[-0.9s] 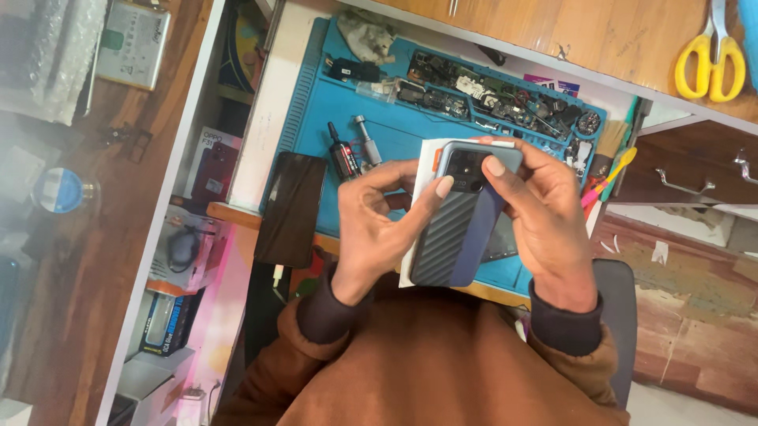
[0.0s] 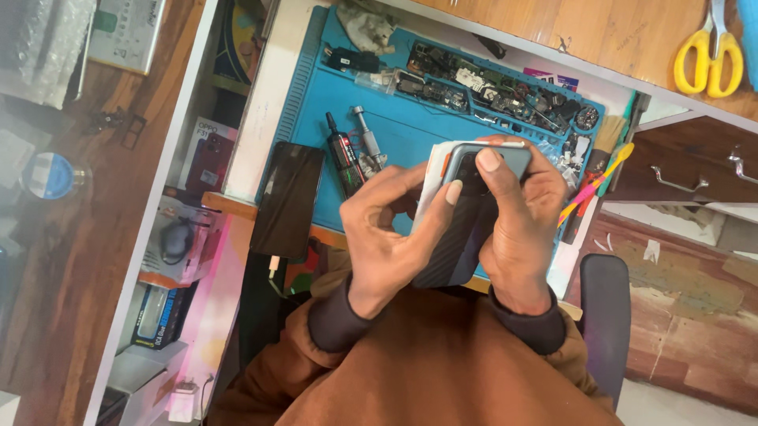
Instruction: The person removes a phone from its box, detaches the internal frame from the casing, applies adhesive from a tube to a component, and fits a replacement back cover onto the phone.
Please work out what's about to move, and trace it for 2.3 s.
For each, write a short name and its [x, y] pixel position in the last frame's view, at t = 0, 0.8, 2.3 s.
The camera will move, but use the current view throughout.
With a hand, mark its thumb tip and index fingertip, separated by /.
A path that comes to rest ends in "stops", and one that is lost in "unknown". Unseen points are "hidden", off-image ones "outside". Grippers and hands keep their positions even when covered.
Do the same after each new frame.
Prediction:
left hand: [453, 187]/[443, 162] [440, 154]/[444, 147] [448, 202]/[440, 157]
right hand: [488, 158]/[491, 147] [487, 162]/[474, 145] [512, 183]/[492, 155]

